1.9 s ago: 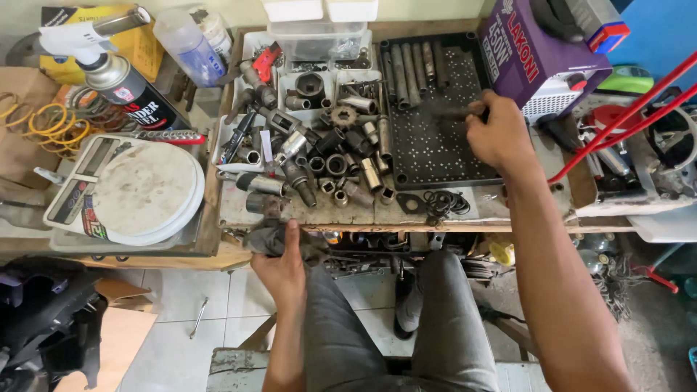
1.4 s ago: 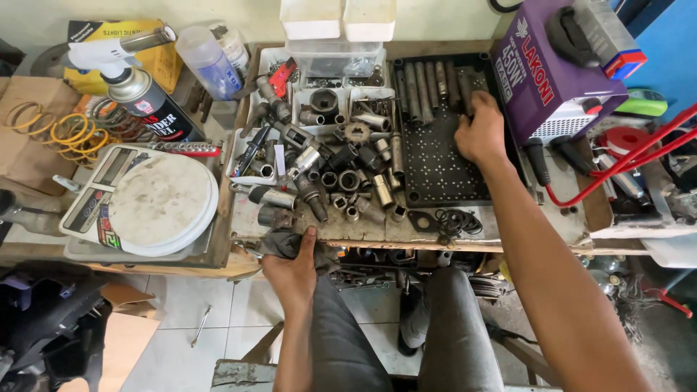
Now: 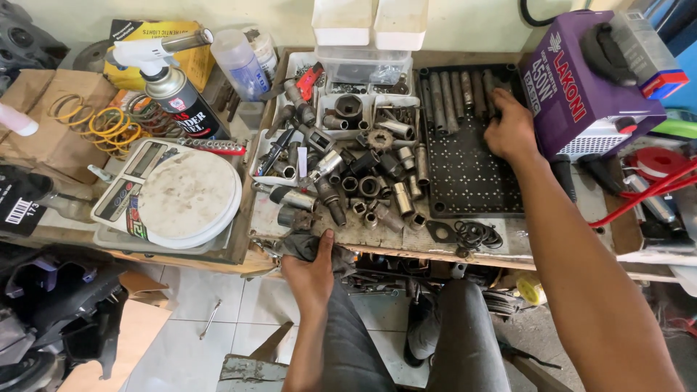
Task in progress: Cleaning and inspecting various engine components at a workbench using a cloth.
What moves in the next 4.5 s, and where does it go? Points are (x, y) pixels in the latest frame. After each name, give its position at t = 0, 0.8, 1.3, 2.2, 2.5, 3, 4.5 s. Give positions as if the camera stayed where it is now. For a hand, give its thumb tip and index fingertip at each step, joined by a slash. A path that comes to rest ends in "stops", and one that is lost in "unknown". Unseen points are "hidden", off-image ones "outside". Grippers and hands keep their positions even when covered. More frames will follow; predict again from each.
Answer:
dark gray cloth: (314, 250) (315, 252) (316, 252) (315, 253) (323, 277) (447, 307) (508, 309)
left hand: (334, 231)/(325, 245) (335, 234)/(325, 242) (336, 234)/(327, 243) (334, 236)/(326, 248) (331, 256)/(330, 269) (448, 306)/(457, 290) (429, 301)/(424, 315)
right hand: (494, 122)/(489, 97) (466, 218)/(470, 212) (460, 216)/(467, 210) (458, 217)/(469, 206) (479, 264)/(497, 240) (451, 332)/(464, 324) (483, 332)/(496, 308)

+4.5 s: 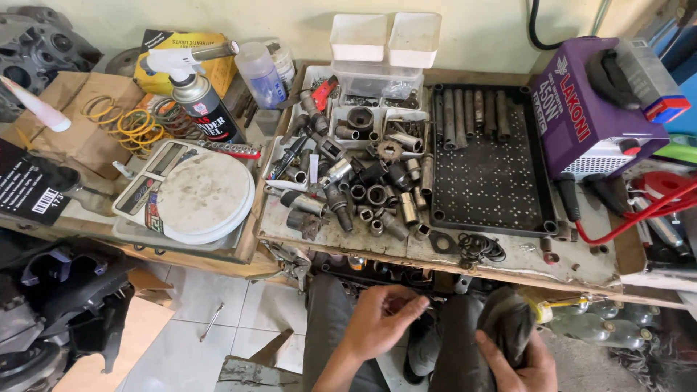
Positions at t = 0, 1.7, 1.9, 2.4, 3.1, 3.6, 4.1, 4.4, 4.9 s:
dark gray cloth: (506, 322) (443, 307) (435, 318) (475, 328) (446, 344) (475, 336) (502, 363) (502, 365) (513, 363)
left hand: (428, 306)/(423, 320) (439, 310)/(450, 295) (423, 301)/(437, 291) (426, 322)/(462, 305) (443, 310)/(468, 329) (441, 316)/(473, 319) (445, 314)/(451, 313) (319, 156)/(317, 152) (300, 105)/(296, 97)
right hand: (481, 344)/(495, 320) (460, 363)/(428, 338) (446, 363)/(442, 340) (483, 347)/(481, 332) (451, 348)/(453, 309) (456, 363)/(437, 332) (474, 353)/(478, 346) (473, 357)/(478, 347) (489, 355)/(495, 352)

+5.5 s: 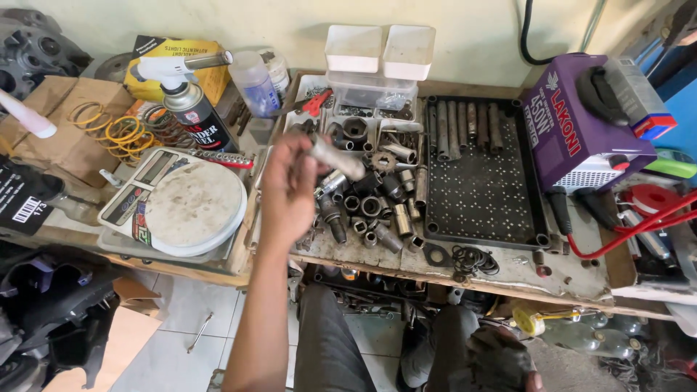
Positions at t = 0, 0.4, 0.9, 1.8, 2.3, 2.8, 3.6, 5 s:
dark gray cloth: (499, 358) (467, 357) (455, 378) (455, 371) (466, 373) (452, 347) (468, 357) (491, 378)
long silver stepped socket: (333, 157) (442, 348) (459, 367) (446, 348) (438, 345) (434, 349) (446, 324) (467, 373)
left hand: (316, 158)/(323, 150) (439, 356)/(441, 346) (464, 376)/(459, 346) (454, 348)/(445, 327) (429, 329)/(443, 324) (431, 323)/(440, 350) (448, 339)/(449, 311) (466, 387)/(479, 365)
right hand: (490, 348)/(481, 334) (483, 345)/(468, 322) (484, 359)/(466, 358) (453, 368)/(457, 341) (469, 359)/(463, 338) (437, 356)/(444, 318) (493, 351)/(491, 333) (460, 386)/(481, 341)

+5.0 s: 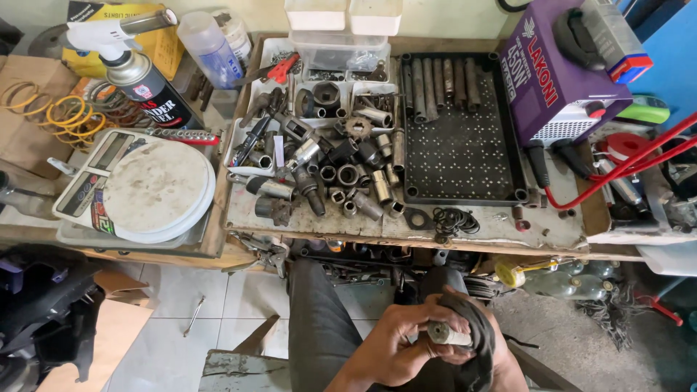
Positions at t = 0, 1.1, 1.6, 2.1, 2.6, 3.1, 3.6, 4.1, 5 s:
dark gray cloth: (473, 335) (437, 321) (457, 331) (437, 327) (443, 302) (446, 315) (458, 312) (455, 316) (443, 334)
long silver stepped socket: (449, 335) hidden hidden hidden (416, 306) (408, 304) (431, 305) (434, 311) (435, 311)
left hand: (447, 349)/(459, 328) (420, 308)/(421, 340) (418, 303)/(393, 341) (413, 299)/(393, 350) (412, 294)/(407, 285) (421, 305)/(412, 293) (414, 299)/(414, 305) (424, 313)/(418, 310) (418, 315)/(408, 300)
right hand: (444, 345)/(463, 301) (426, 338)/(432, 304) (442, 337)/(462, 314) (427, 337)/(427, 310) (447, 329)/(456, 312) (438, 338)/(447, 329) (464, 331)/(475, 329) (465, 332)/(477, 329) (453, 336)/(453, 301)

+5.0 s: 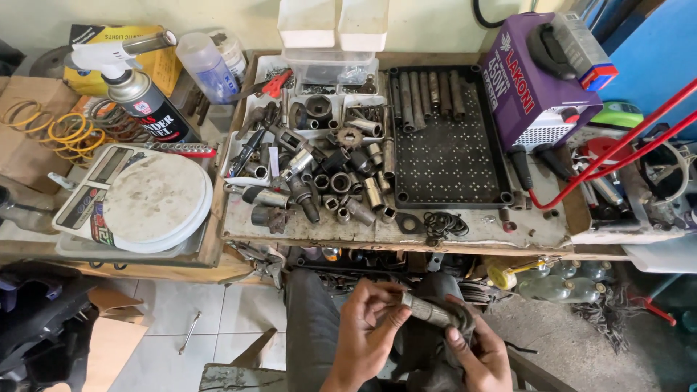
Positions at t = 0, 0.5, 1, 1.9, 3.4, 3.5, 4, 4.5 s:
dark gray cloth: (438, 335) (451, 337) (436, 310) (427, 325) (431, 277) (442, 269) (429, 267) (458, 288)
long silver stepped socket: (429, 311) (431, 325) (411, 323) (405, 330) (394, 240) (387, 236) (412, 264) (436, 290)
left hand: (412, 314)/(402, 300) (426, 349)/(430, 314) (418, 339)/(425, 324) (421, 331)/(422, 334) (391, 232)/(405, 230) (386, 233)/(403, 238) (414, 267)/(441, 269) (420, 278)/(438, 305)
right hand: (448, 336)/(447, 302) (462, 324)/(467, 312) (439, 335)/(440, 324) (437, 340)/(442, 304) (435, 281)/(434, 257) (447, 276)/(450, 252) (448, 267)/(441, 256) (472, 266)/(458, 261)

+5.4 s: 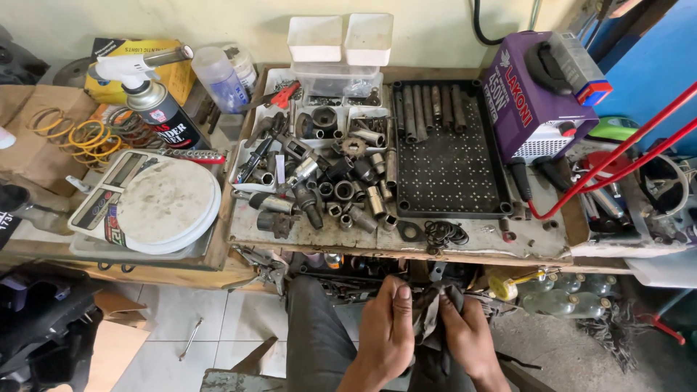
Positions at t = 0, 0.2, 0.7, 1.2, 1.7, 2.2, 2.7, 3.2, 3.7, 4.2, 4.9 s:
dark gray cloth: (433, 316) (432, 327) (437, 326) (431, 297) (421, 292) (454, 273) (434, 299) (406, 323) (421, 325) (350, 231) (351, 230)
long silver stepped socket: hidden hidden (397, 288) (391, 294) (399, 287) (409, 281) (411, 283) (393, 271) (436, 249) (479, 108) (470, 112)
left hand: (407, 293)/(409, 306) (407, 288)/(406, 295) (420, 289)/(420, 292) (350, 285)/(409, 284) (403, 300)/(443, 306) (418, 295)/(416, 273) (415, 299)/(414, 270) (383, 274)/(406, 284) (398, 276)/(422, 277) (364, 218)/(352, 213) (363, 217)/(351, 215)
right hand: (444, 304)/(438, 318) (444, 319)/(433, 309) (437, 333)/(431, 326) (429, 324)/(439, 281) (439, 289)/(430, 295) (478, 277)/(464, 274) (437, 315)/(432, 287) (407, 357)/(405, 300) (439, 251)/(433, 243) (476, 121)/(483, 119) (469, 126)/(473, 116)

